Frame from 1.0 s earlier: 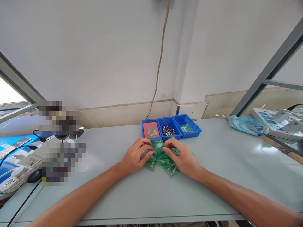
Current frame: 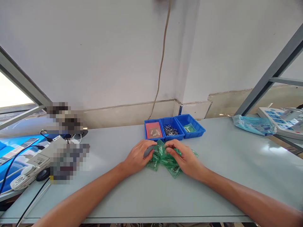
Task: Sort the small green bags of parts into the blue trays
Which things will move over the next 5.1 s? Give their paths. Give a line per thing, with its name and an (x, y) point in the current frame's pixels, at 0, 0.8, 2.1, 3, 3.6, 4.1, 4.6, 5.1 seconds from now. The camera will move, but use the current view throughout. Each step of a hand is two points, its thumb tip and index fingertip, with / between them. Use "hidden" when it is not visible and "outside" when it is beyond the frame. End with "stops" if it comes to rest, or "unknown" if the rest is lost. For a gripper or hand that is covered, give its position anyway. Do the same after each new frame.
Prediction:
left hand: (152, 151)/(157, 144) (154, 152)/(157, 149) (152, 151)/(155, 151) (153, 152)/(158, 144) (152, 151)/(154, 151) (154, 153)/(155, 152) (154, 153)/(154, 153) (152, 151)/(157, 143)
right hand: (168, 148)/(165, 151) (166, 149)/(164, 149) (167, 147)/(166, 151) (168, 147)/(165, 149) (166, 150)/(164, 151) (164, 153)/(164, 154) (165, 152)/(164, 154) (168, 146)/(166, 148)

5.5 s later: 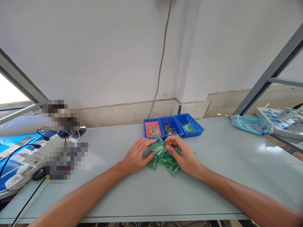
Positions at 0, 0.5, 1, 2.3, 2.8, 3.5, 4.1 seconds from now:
left hand: (154, 152)/(157, 141) (152, 149)/(153, 151) (152, 152)/(151, 155) (150, 150)/(157, 144) stops
right hand: (167, 145)/(165, 144) (166, 147)/(165, 151) (166, 147)/(166, 149) stops

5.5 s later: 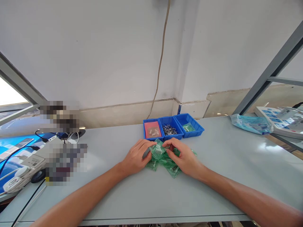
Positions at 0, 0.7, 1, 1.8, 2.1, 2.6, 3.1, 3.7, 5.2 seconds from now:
left hand: (151, 151)/(157, 144) (151, 152)/(157, 149) (154, 153)/(156, 152) (153, 152)/(154, 148) (153, 152)/(153, 145) (153, 153)/(155, 150) (155, 155)/(156, 153) (154, 153)/(155, 152) (153, 152)/(157, 148)

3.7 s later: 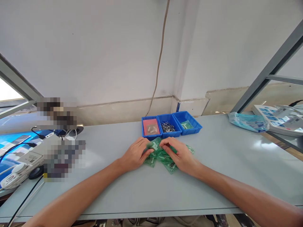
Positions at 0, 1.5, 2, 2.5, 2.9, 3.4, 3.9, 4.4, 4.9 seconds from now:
small green bag of parts: (156, 144) (157, 146) (156, 146) (158, 143) (158, 143) (158, 143) (158, 144) (158, 144) (184, 117)
right hand: (165, 146)/(161, 148) (163, 145)/(161, 147) (164, 144)/(162, 148) (168, 141)/(163, 140) (167, 144)/(162, 139) (166, 143)/(160, 135) (166, 144)/(163, 142) (167, 142)/(164, 137) (191, 122)/(186, 121)

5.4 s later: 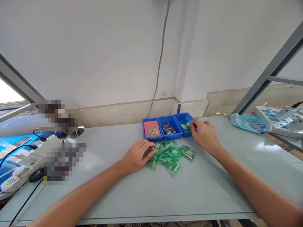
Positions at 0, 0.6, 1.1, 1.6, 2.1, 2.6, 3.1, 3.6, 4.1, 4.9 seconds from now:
left hand: (154, 152)/(156, 148) (154, 152)/(156, 149) (160, 164)/(159, 153) (153, 151)/(156, 150) (151, 149)/(154, 148) (149, 146)/(152, 145) (149, 145)/(152, 144) (149, 146)/(152, 145) (151, 149)/(154, 147) (151, 148)/(153, 143)
right hand: (192, 125)/(191, 128) (190, 126)/(188, 127) (184, 129)/(183, 127) (168, 146)/(164, 148) (164, 157)/(158, 154) (165, 154)/(159, 149) (164, 152)/(157, 145) (165, 152)/(158, 147) (165, 155)/(155, 153) (166, 150)/(159, 145)

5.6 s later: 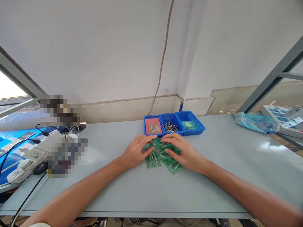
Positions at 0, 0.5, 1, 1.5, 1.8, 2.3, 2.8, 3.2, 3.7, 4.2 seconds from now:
small green bag of parts: (155, 144) (154, 143) (152, 144) (153, 143) (153, 144) (153, 144) (155, 144) (156, 146) (157, 148) (160, 149)
left hand: (153, 148)/(157, 137) (156, 150)/(157, 133) (155, 149)/(157, 133) (152, 147)/(157, 134) (151, 147)/(158, 135) (152, 147)/(158, 135) (155, 149)/(158, 135) (155, 150)/(155, 140) (156, 156)/(156, 143) (156, 152)/(157, 148)
right hand: (166, 149)/(160, 143) (167, 149)/(161, 144) (166, 153)/(159, 148) (166, 154)/(159, 149) (165, 154)/(158, 149) (165, 154)/(158, 149) (166, 148)/(163, 147) (165, 149)/(164, 146) (164, 151)/(162, 147) (167, 145)/(168, 150)

